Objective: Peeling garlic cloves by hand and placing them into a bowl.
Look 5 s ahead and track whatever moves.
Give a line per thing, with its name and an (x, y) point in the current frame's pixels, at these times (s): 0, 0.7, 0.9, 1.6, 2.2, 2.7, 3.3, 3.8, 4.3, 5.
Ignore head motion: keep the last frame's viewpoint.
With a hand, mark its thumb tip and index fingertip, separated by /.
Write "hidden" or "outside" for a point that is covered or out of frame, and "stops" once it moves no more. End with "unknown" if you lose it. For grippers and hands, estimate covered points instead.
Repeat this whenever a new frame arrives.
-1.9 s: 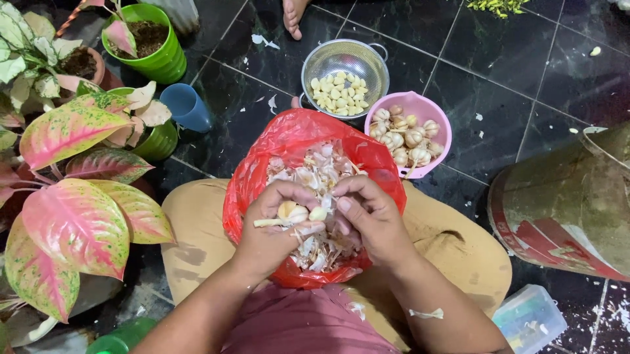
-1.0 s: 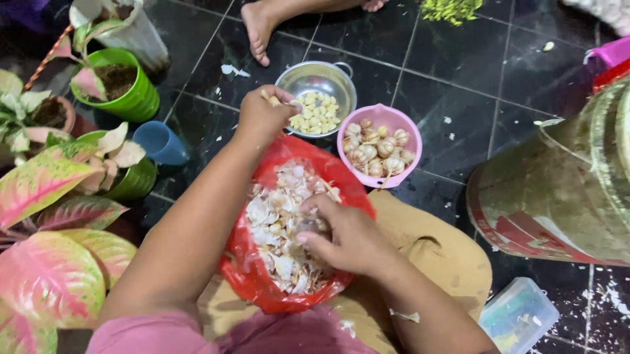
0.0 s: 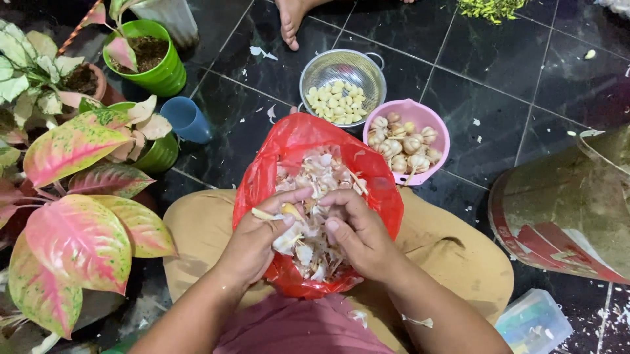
garlic bulb with long stem: (287, 222) (287, 224) (285, 222) (300, 239) (292, 222) (287, 226) (286, 223) (286, 221) (286, 226) (289, 228)
left hand: (298, 219)/(309, 192) (312, 226)/(309, 199) (312, 226)/(306, 206) (314, 233)/(314, 223) (320, 225)/(315, 208) (300, 219)/(301, 193) (310, 225)/(300, 210) (311, 224)/(298, 209) (303, 218)/(296, 203) (304, 219)/(303, 205)
right hand: (333, 219)/(321, 201) (317, 226)/(310, 211) (317, 225)/(312, 206) (326, 211)/(322, 214) (328, 214)/(322, 214) (333, 216)/(330, 178) (325, 226)/(314, 213) (325, 227)/(313, 210) (331, 223)/(319, 203) (331, 215)/(317, 211)

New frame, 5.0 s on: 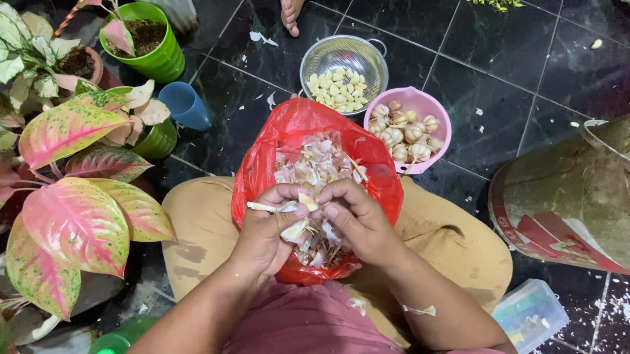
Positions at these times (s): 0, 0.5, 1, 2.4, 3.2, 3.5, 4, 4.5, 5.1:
red plastic bag of garlic peels: (318, 182) (318, 182) (318, 182) (318, 182) (318, 182) (338, 206) (334, 238) (275, 203) (304, 211)
garlic bulb with long stem: (289, 216) (290, 210) (293, 210) hidden (223, 252) (264, 238) (235, 274) (248, 286) (262, 300)
small paring knife: hidden hidden hidden (345, 204) (466, 200) (435, 224) (460, 266) (414, 282) (354, 303)
garlic clove: (308, 202) (312, 204) (316, 209) (337, 73) hidden hidden hidden hidden hidden
left hand: (304, 207)/(303, 194) (313, 211)/(305, 185) (313, 218)/(299, 191) (336, 84)/(334, 79) (237, 241)/(238, 233) (291, 248)/(282, 231) (245, 269)/(264, 240) (287, 322)/(280, 277) (277, 305)/(279, 269)
right hand: (331, 203)/(318, 199) (333, 207)/(321, 180) (329, 200)/(320, 199) (328, 211)/(337, 208) (442, 192)/(446, 184) (413, 220)/(423, 215) (441, 265)/(433, 253) (342, 244)/(345, 239) (356, 325)/(346, 292)

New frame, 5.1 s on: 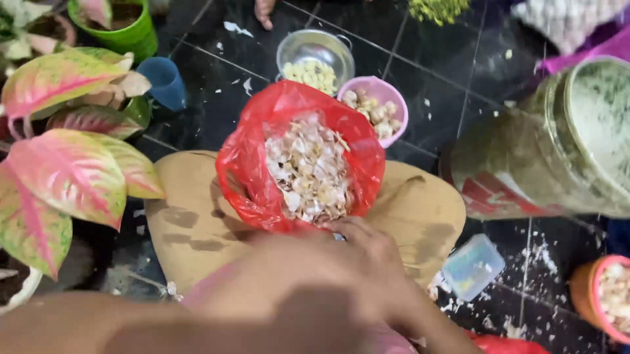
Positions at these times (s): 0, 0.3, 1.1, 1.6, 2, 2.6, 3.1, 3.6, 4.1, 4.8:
red plastic bag of garlic peels: (302, 159) (310, 176) (321, 169) stops
garlic bulb with long stem: (253, 254) (260, 261) (320, 227) (322, 237) (308, 222) (304, 232) (302, 231) (306, 230) stops
small paring knife: (339, 236) (337, 252) (345, 250) (351, 248) (348, 236) hidden hidden (344, 238) (342, 230) hidden
garlic clove: hidden hidden hidden (345, 219) (339, 217) (322, 216) (327, 226) (329, 222) (322, 219) (324, 219)
left hand: (273, 246)/(274, 218) (256, 272)/(252, 255) (318, 251)/(313, 205) (327, 257)/(315, 228) (326, 220)/(316, 211) (321, 220)/(325, 207) (327, 235)/(321, 219) (323, 226)/(317, 202) (307, 211)/(319, 210) (315, 226)/(328, 209)
right hand: (340, 254)/(332, 228) (332, 262)/(332, 245) (343, 244)/(331, 215) (358, 216)/(339, 218) (354, 218)/(329, 200) (344, 236)/(334, 217) (347, 232)/(337, 227) (350, 219)/(339, 228) (349, 215)/(339, 222) (327, 230)/(317, 208)

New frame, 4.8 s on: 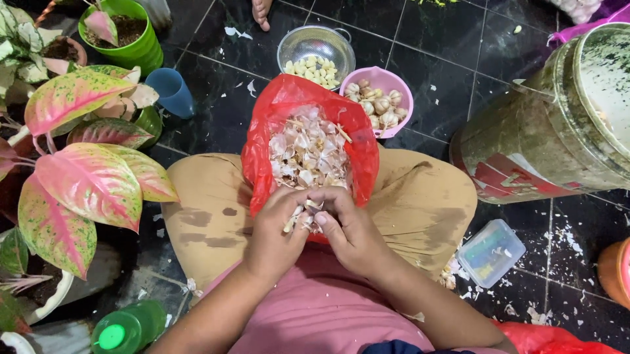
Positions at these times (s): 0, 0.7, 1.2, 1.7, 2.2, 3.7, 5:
garlic bulb with long stem: (299, 216) (306, 224) (291, 210) (296, 215) (295, 220) (288, 219) (287, 221)
left hand: (307, 212)/(318, 194) (308, 222)/(316, 202) (312, 207)/(311, 186) (311, 217)/(310, 205) (315, 221)/(305, 208) (305, 214)/(304, 194) (300, 212)/(300, 194)
right hand: (317, 215)/(306, 194) (320, 211)/(315, 201) (326, 217)/(319, 192) (322, 218)/(308, 190) (327, 214)/(319, 205) (343, 196)/(337, 159) (326, 225)/(309, 203)

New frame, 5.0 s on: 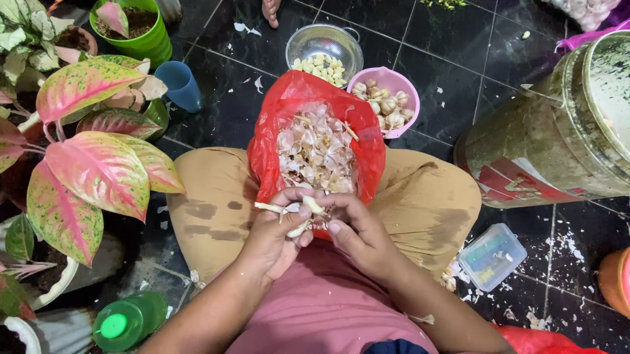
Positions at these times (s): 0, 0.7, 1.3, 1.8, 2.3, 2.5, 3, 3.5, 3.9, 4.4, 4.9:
garlic bulb with long stem: (293, 217) (295, 221) (301, 228) (299, 220) (293, 218) (292, 221) (288, 215) (291, 223) (298, 229) (300, 230) (304, 241)
garlic clove: (312, 205) (314, 203) (325, 219) (317, 213) (314, 215) (314, 216) (307, 211) (302, 204) (309, 207) (311, 208) (324, 227)
left hand: (307, 209)/(307, 191) (310, 205)/(308, 193) (318, 219)/(322, 204) (320, 224)/(317, 204) (324, 223)/(310, 207) (324, 225)/(311, 210) (314, 220)/(304, 204) (293, 199)/(296, 190) (296, 199)/(303, 192) (302, 200)/(308, 195) (320, 220)/(323, 208)
right hand: (333, 222)/(317, 200) (331, 219)/(322, 202) (338, 209)/(328, 200) (365, 189)/(355, 170) (332, 218)/(319, 204) (332, 212)/(323, 206) (361, 190)/(352, 177) (323, 221)/(315, 191) (321, 228)/(313, 202) (323, 226)/(316, 205) (348, 200)/(339, 190)

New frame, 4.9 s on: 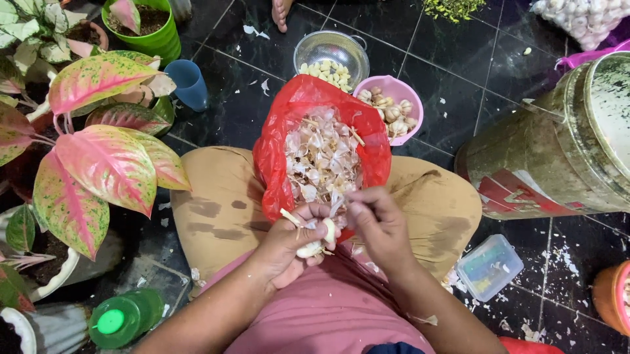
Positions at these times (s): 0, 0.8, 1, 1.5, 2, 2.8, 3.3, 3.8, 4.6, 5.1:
red plastic bag of garlic peels: (322, 156) (322, 156) (322, 156) (326, 202) (332, 187) (318, 206) (334, 203) stops
garlic bulb with long stem: (309, 244) (318, 228) (247, 198) (248, 245) (270, 220) (231, 257) (276, 249) (327, 246) (309, 258) (309, 251)
small paring knife: (332, 223) (343, 221) (417, 106) (373, 139) hidden hidden hidden hidden (380, 249) (338, 242)
garlic clove: (329, 230) (334, 212) hidden hidden hidden hidden hidden hidden hidden hidden
garlic clove: hidden hidden hidden hidden hidden hidden hidden hidden (367, 230) (335, 230)
left hand: (326, 223)/(328, 212) (324, 221)/(335, 196) (256, 211)/(255, 154) (269, 250)/(261, 224) (282, 223)/(278, 209) (241, 253)/(255, 243) (269, 277)/(275, 223) (321, 263)/(317, 234) (292, 267)/(304, 242) (334, 255)/(330, 229)
right hand: (355, 204)/(346, 195) (334, 199)/(326, 199) (410, 101)/(402, 97) (370, 95)/(366, 94) (358, 99)/(355, 109) (388, 211)/(376, 197) (401, 251)/(382, 233) (352, 261)/(334, 232) (386, 221)/(361, 222) (347, 238)/(335, 214)

